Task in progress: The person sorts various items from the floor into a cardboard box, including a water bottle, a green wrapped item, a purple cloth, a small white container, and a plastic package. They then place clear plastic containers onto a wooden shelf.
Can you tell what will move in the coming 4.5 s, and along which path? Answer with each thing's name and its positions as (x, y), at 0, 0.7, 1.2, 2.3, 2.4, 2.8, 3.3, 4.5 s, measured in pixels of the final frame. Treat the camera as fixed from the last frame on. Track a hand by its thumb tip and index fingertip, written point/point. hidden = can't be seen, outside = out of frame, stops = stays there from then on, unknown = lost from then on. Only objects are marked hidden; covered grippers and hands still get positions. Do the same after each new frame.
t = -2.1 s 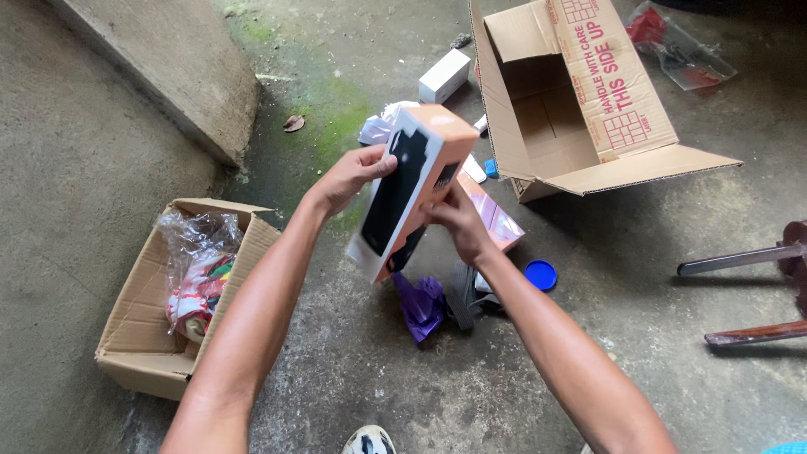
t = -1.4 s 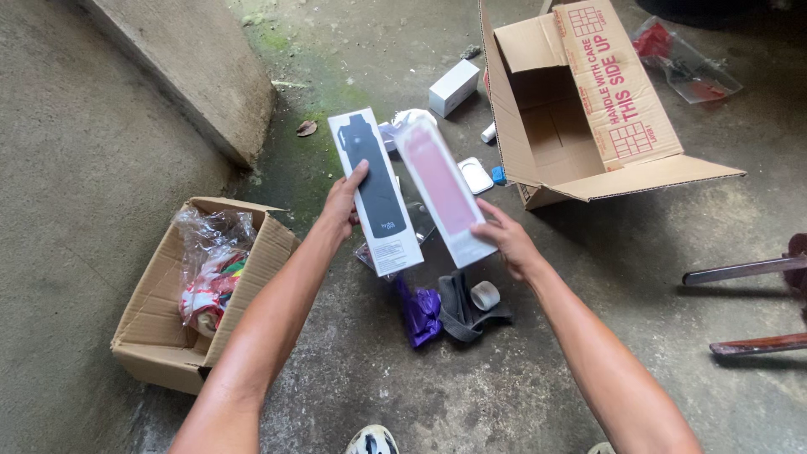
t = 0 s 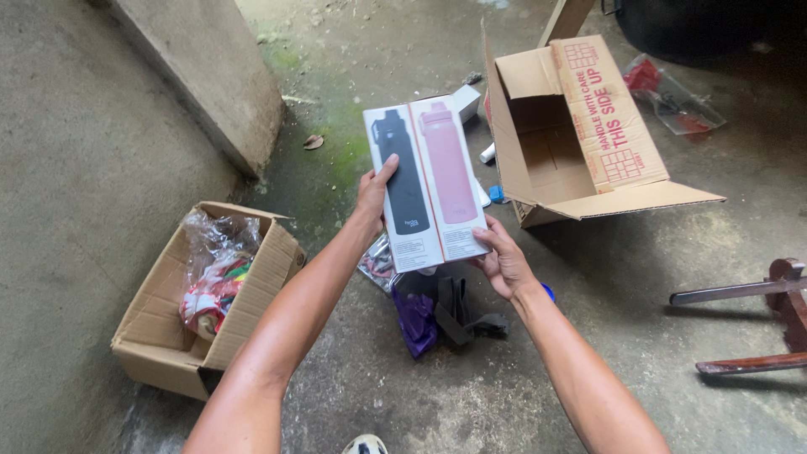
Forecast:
orange and white box with black bottle picture: (402, 187) (391, 171) (403, 176) (304, 189) (285, 218) (208, 245) (193, 262) (186, 279)
orange and white box with pink bottle picture: (450, 177) (443, 144) (459, 157) (341, 154) (301, 172) (210, 199) (228, 212) (237, 227)
left hand: (396, 157)/(404, 167) (387, 154)/(410, 162) (393, 163)/(386, 168) (173, 156)/(176, 163) (124, 165)/(133, 170) (80, 181)/(72, 174) (215, 172)/(197, 151) (542, 188)/(515, 151)
right hand: (478, 231)/(472, 213) (469, 217)/(483, 190) (465, 215)/(501, 197) (383, 219)/(395, 191) (361, 227)/(371, 195) (270, 246)/(296, 212) (287, 232)/(325, 209) (587, 217)/(579, 203)

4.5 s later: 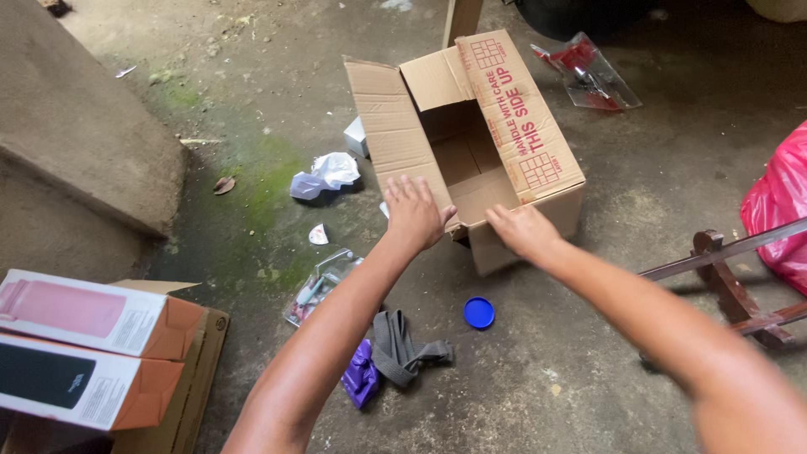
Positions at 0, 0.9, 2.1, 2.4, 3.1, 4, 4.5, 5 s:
large cardboard box with red print: (479, 154) (506, 239) (517, 266) (505, 267) (513, 259) (509, 263) (643, 134) (676, 144)
left hand: (453, 210)/(420, 175) (447, 268)/(456, 230) (427, 251)/(429, 210) (419, 250)/(419, 208) (422, 254)/(425, 206) (470, 197)/(469, 190) (375, 181)/(364, 188) (401, 225)/(392, 220)
right hand: (507, 227)/(496, 215) (519, 256)/(528, 235) (567, 217)/(595, 161) (551, 217)/(559, 164) (574, 191)/(590, 159) (585, 189)/(594, 179) (752, 176)/(777, 169) (718, 187)/(763, 177)

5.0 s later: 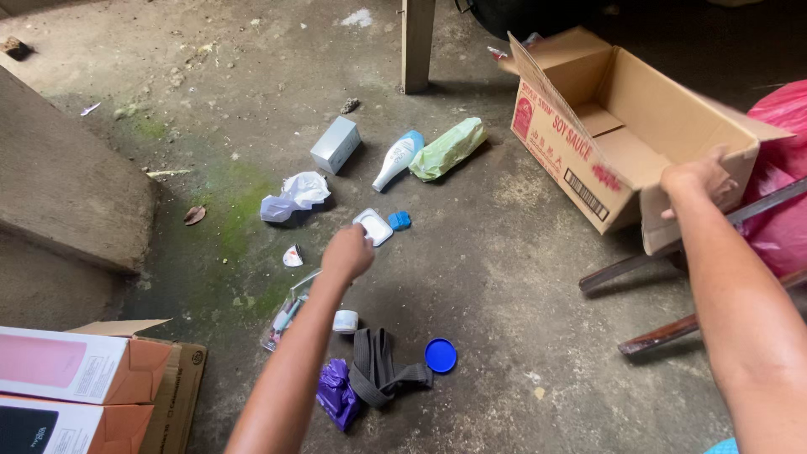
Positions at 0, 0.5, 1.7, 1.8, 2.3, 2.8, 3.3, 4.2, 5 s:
large cardboard box with red print: (633, 136) (596, 127) stops
light green plastic-wrapped item: (448, 149) (448, 149) (433, 154) (412, 179) (368, 271) (295, 347) (288, 361) (271, 361) (279, 374)
left hand: (370, 241)/(361, 236) (410, 234)/(405, 222) (442, 232)/(441, 236) (428, 248)/(426, 251) (386, 247)/(381, 239) (342, 247)/(343, 238) (324, 254)/(319, 244) (314, 249)/(326, 236) (307, 261)/(323, 239)
right hand: (675, 176)/(717, 162) (462, 238)/(460, 201) (471, 246)/(477, 212) (463, 229)/(475, 214) (406, 243)/(400, 238) (408, 286)/(395, 271) (395, 289)/(381, 236) (378, 286)/(372, 241) (423, 301)/(392, 245)

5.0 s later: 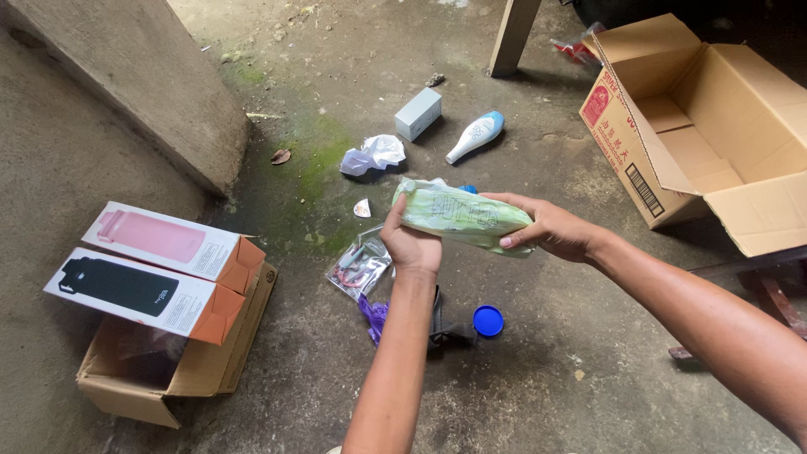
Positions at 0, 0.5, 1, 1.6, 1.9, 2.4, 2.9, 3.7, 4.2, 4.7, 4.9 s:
light green plastic-wrapped item: (463, 216) (463, 219) (467, 219) (472, 217) (472, 217) (472, 210) (463, 217) (471, 216) (471, 226) stops
left hand: (400, 198)/(415, 183) (374, 205)/(423, 183) (392, 201)/(424, 184) (407, 201)/(427, 183) (404, 199)/(426, 183) (432, 204)/(410, 182) (417, 207)/(403, 194) (432, 219)/(415, 189) (427, 211)/(403, 186) (415, 202)/(418, 201) (401, 197)/(414, 192)
right hand: (503, 249)/(478, 199) (505, 250)/(481, 212) (513, 246)/(485, 214) (513, 242)/(486, 216) (513, 243)/(487, 217) (514, 241)/(489, 216) (511, 248)/(485, 217) (514, 251)/(489, 225) (515, 254)/(497, 239) (518, 252)/(497, 237) (519, 248)/(499, 233)

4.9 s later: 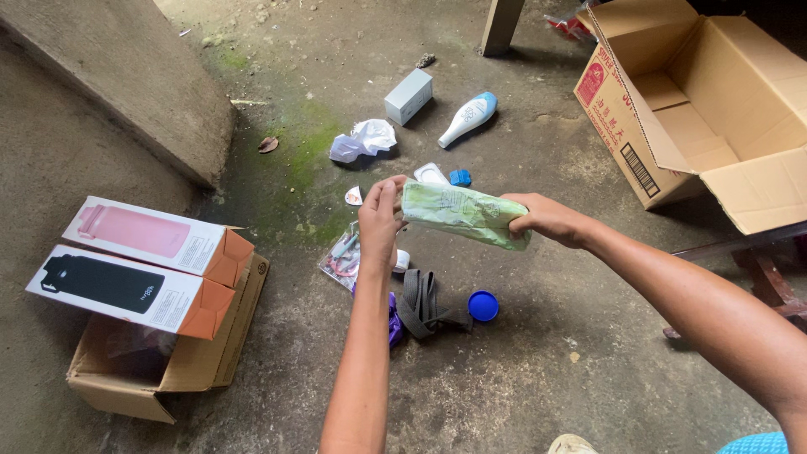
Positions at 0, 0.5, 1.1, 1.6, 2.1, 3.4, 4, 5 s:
light green plastic-wrapped item: (464, 213) (459, 199) (459, 198) (475, 195) (466, 200) (468, 245) (497, 250) (499, 200)
left hand: (391, 185)/(404, 179) (410, 213)/(394, 173) (416, 210)/(400, 173) (439, 239)/(417, 171) (431, 223)/(418, 189) (468, 227)/(466, 218) (514, 253)/(490, 196) (477, 196)/(447, 183)
right hand: (513, 234)/(492, 219) (524, 169)/(505, 178) (509, 212)/(498, 175) (522, 196)/(518, 171) (517, 196)/(503, 173) (499, 181)/(489, 177) (493, 167)/(501, 180) (535, 115)/(534, 149)

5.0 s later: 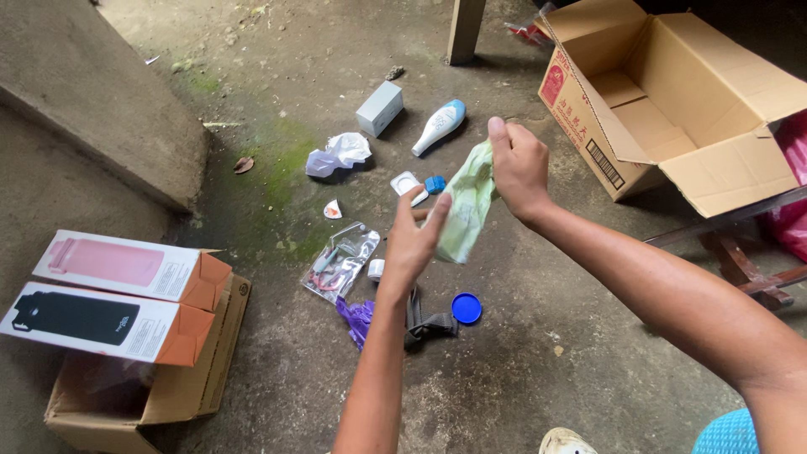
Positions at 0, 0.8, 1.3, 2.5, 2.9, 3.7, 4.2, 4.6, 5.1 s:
light green plastic-wrapped item: (468, 202) (418, 206) (423, 218) (421, 226) (430, 234) (436, 202) (441, 221) (444, 198) (426, 209)
left hand: (445, 199)/(419, 189) (377, 191)/(407, 185) (397, 204)/(426, 209) (395, 195)/(421, 200) (412, 212)/(437, 212) (431, 207)/(413, 181) (425, 216)/(420, 207) (404, 192)/(433, 195) (401, 198)/(430, 205)
right hand: (494, 119)/(498, 151) (390, 203)/(404, 189) (401, 205)/(423, 222) (388, 228)/(402, 215) (392, 210)/(421, 223) (447, 195)/(448, 163) (447, 223)/(435, 208) (408, 186)/(426, 201) (404, 196)/(426, 212)

